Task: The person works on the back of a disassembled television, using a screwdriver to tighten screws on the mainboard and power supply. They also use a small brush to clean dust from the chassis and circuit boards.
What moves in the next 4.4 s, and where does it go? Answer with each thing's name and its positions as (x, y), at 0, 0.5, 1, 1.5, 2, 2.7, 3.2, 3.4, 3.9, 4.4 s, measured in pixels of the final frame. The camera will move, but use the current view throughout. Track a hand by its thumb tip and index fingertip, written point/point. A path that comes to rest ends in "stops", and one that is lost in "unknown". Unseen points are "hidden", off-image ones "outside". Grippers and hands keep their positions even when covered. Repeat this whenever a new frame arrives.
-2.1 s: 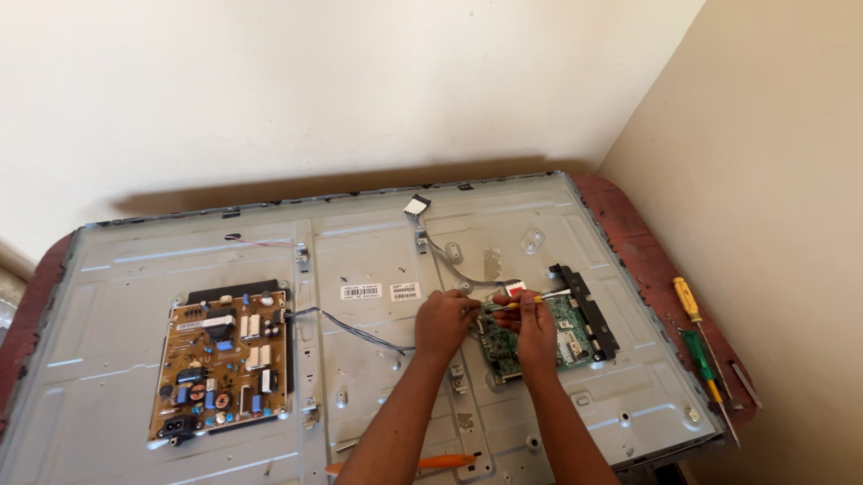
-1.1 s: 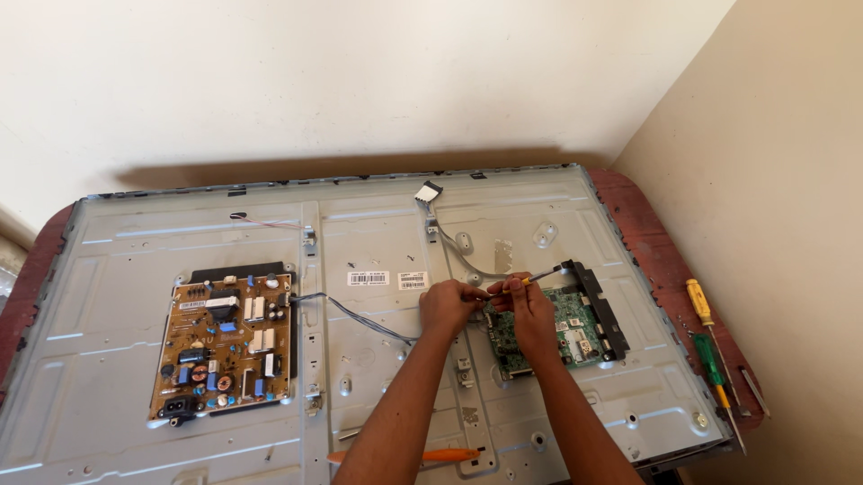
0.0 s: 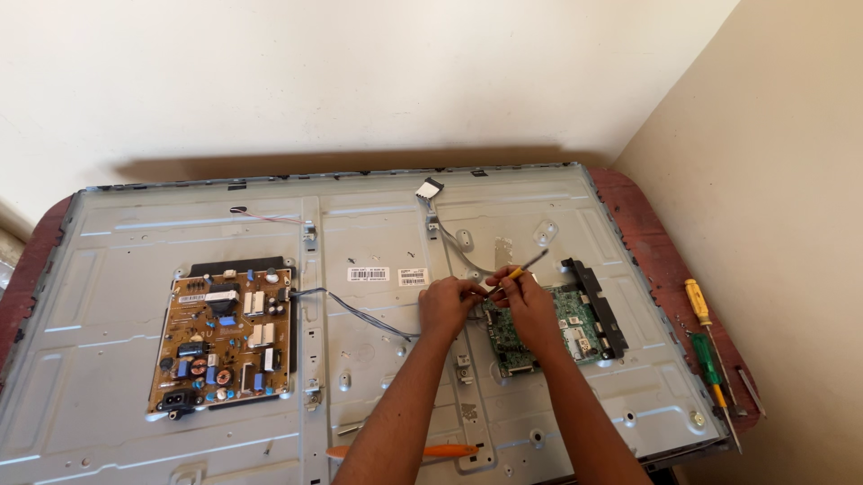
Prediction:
yellow double-ended screwdriver: (514, 275) (499, 276) (501, 269) (491, 260) (490, 268) stops
left hand: (481, 299)/(480, 295) (483, 301)/(480, 293) (508, 277)/(497, 262) (502, 255)/(492, 245) (509, 256)/(498, 250) (497, 249)/(500, 236) (502, 256)/(497, 248) stops
right hand: (507, 276)/(496, 276) (487, 280)/(497, 281) (491, 276)/(499, 269) (494, 266)/(495, 256) (484, 276)/(492, 258) (484, 269)/(484, 267) (486, 276)/(486, 262) (486, 276)/(488, 268) (479, 278)/(482, 267) (473, 277)/(478, 261)

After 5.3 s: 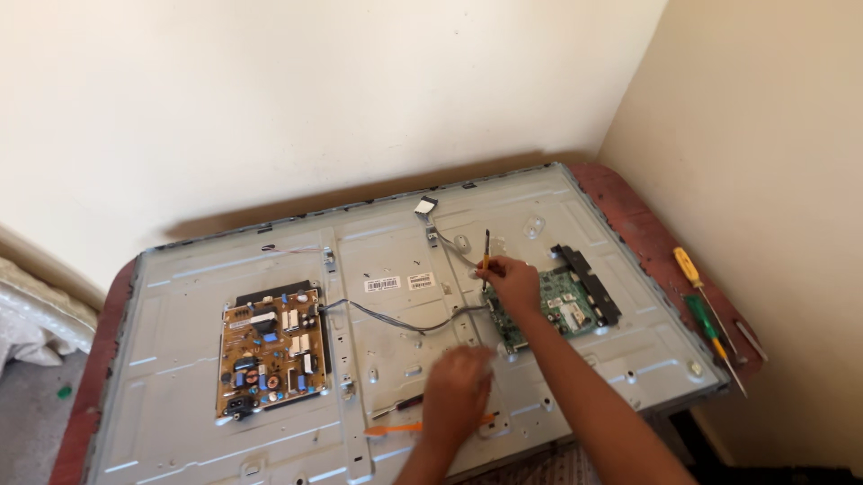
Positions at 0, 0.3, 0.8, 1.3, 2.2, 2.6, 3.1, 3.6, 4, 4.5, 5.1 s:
yellow double-ended screwdriver: (485, 264) (543, 236) (748, 342) (710, 372) (722, 370) (736, 360) (739, 361) (741, 362) (728, 376) (704, 376) (573, 349)
left hand: (487, 374)/(489, 354) (503, 423)/(502, 394) (490, 431)/(489, 396) (481, 429)/(482, 398) (499, 425)/(501, 391) (485, 420)/(481, 387) (490, 423)/(485, 397) (445, 426)/(446, 396) (310, 452)/(302, 436) (292, 428)/(291, 415) (444, 398)/(439, 386)
right hand: (477, 271)/(480, 264) (527, 238)/(527, 233) (727, 327)/(725, 327) (693, 356)/(692, 359) (695, 353)/(703, 346) (706, 345)/(717, 337) (710, 345)/(720, 342) (710, 347)/(715, 341) (703, 359)/(708, 354) (682, 363)/(686, 358) (548, 346)/(539, 340)

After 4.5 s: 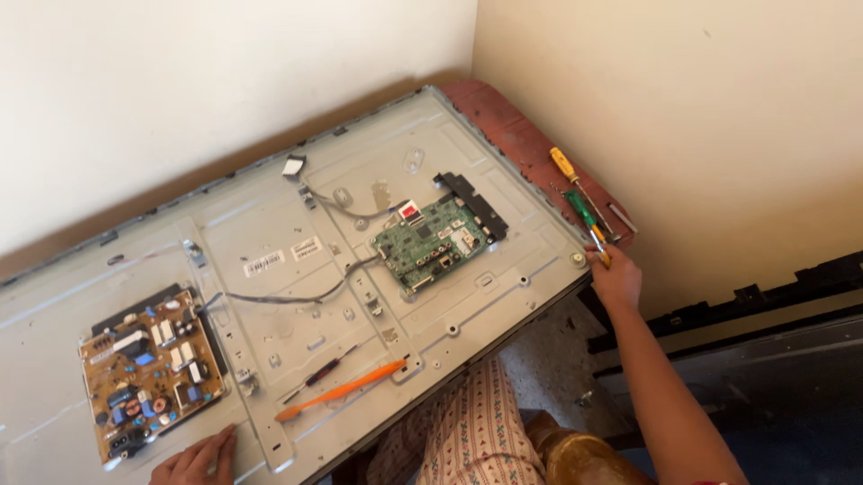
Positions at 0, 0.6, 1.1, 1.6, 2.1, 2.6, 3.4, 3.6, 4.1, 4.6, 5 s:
yellow double-ended screwdriver: (605, 257) (481, 270) (424, 333) (420, 338) (438, 335) (499, 236) (499, 173) (500, 172) (495, 173) (506, 153) (522, 130)
left hand: (234, 432)/(229, 420) (378, 353)/(371, 343) (400, 340)/(399, 330) (404, 343)/(403, 331) (412, 343)/(407, 326) (423, 378)/(413, 354) (449, 418)/(428, 381) stops
right hand: (586, 252)/(589, 246) (457, 274)/(449, 271) (409, 342)/(401, 327) (420, 343)/(413, 334) (421, 348)/(421, 333) (484, 238)/(484, 229) (487, 182)/(488, 173) (490, 182)/(490, 172) (489, 181)/(492, 170) (497, 155)/(489, 156) (511, 125)/(506, 141)

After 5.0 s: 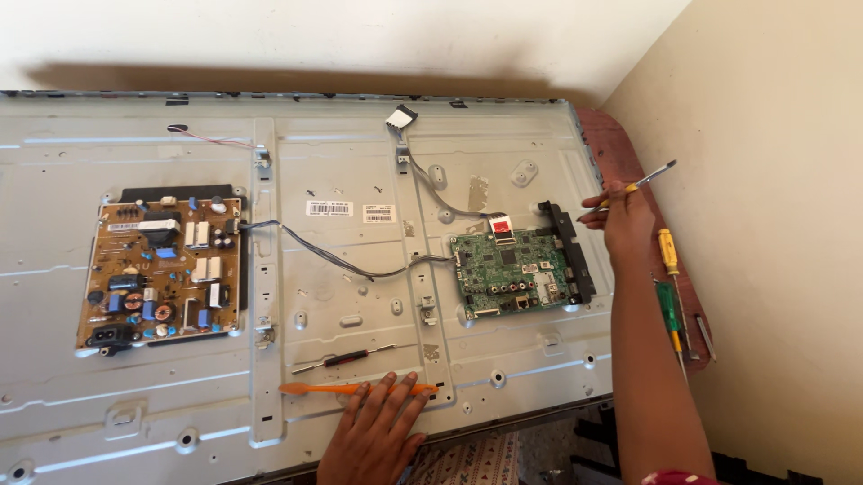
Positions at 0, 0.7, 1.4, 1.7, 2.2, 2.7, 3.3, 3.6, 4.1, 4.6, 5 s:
yellow double-ended screwdriver: (626, 191) (617, 193) (605, 194) (603, 194) (603, 196) (612, 195) (606, 196) (625, 188) (609, 194) stops
right hand: (618, 180)/(602, 193) (609, 183)/(597, 193) (600, 185)/(590, 196) (598, 184)/(589, 197) (596, 184)/(585, 198) (606, 183)/(596, 192) (602, 185)/(592, 194) (616, 178)/(603, 190) (603, 180)/(592, 195) (598, 180)/(586, 197) (598, 177)/(578, 200)

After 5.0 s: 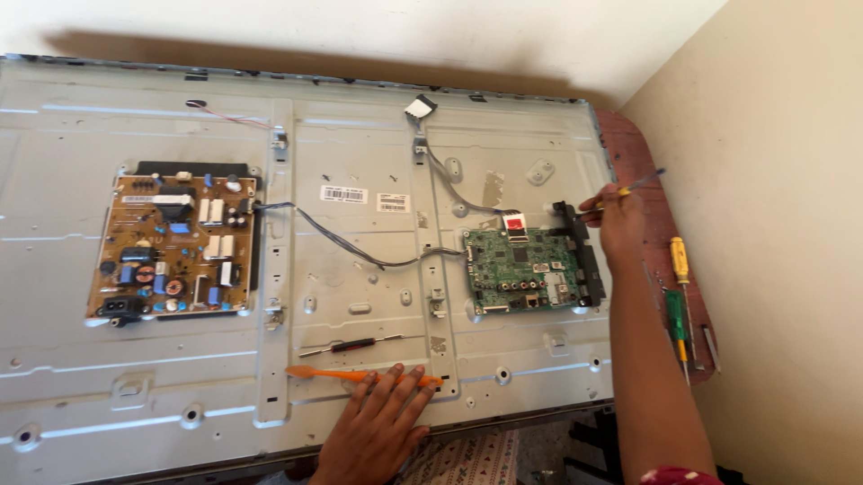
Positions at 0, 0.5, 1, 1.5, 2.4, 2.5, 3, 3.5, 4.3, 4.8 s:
yellow double-ended screwdriver: (618, 195) (637, 194) (641, 193) (590, 201) (588, 216) (587, 215) (584, 215) (599, 208) (631, 228) (606, 220)
left hand: (425, 430)/(425, 383) (426, 431)/(425, 383) (427, 431)/(426, 384) (427, 433)/(426, 386) (423, 435)/(424, 387) (424, 434)/(424, 387) (425, 435)/(425, 389) (428, 431)/(427, 385) (408, 432)/(411, 386) (389, 430)/(392, 389)
right hand: (612, 181)/(590, 203) (632, 183)/(624, 187) (606, 191)/(627, 192) (575, 208)/(574, 194) (579, 221)/(586, 213) (578, 220)/(584, 211) (577, 222)/(584, 212) (586, 211)/(595, 205) (601, 215)/(617, 209) (580, 218)/(586, 215)

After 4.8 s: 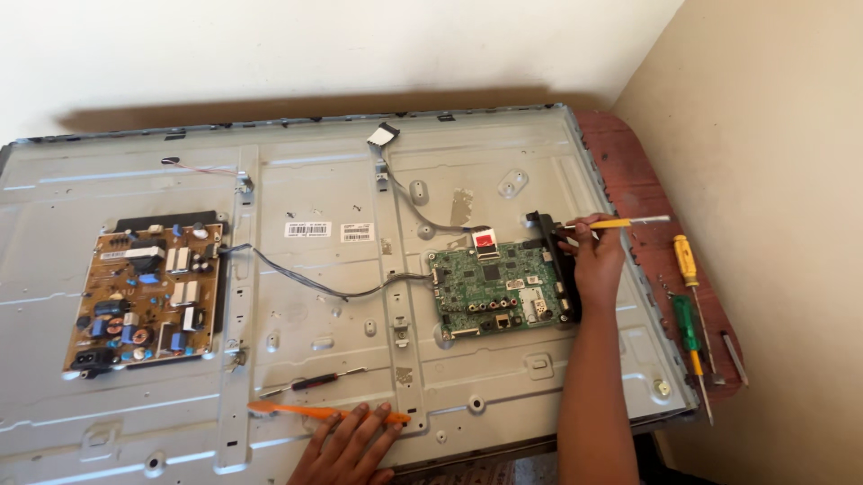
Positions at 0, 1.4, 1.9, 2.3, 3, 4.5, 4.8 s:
yellow double-ended screwdriver: (608, 224) (599, 225) (594, 225) (586, 216) (586, 217) (579, 217) (576, 217)
left hand: (393, 466)/(394, 421) (394, 474)/(396, 425) (395, 472)/(397, 427) (393, 478)/(394, 429) (390, 481)/(392, 430) (526, 226)/(531, 220) (525, 228)/(522, 226)
right hand: (580, 224)/(587, 221) (575, 224)/(577, 220) (572, 224)/(577, 222) (565, 220)/(567, 215) (564, 221)/(568, 215) (551, 221)/(553, 215) (548, 221)/(552, 215)

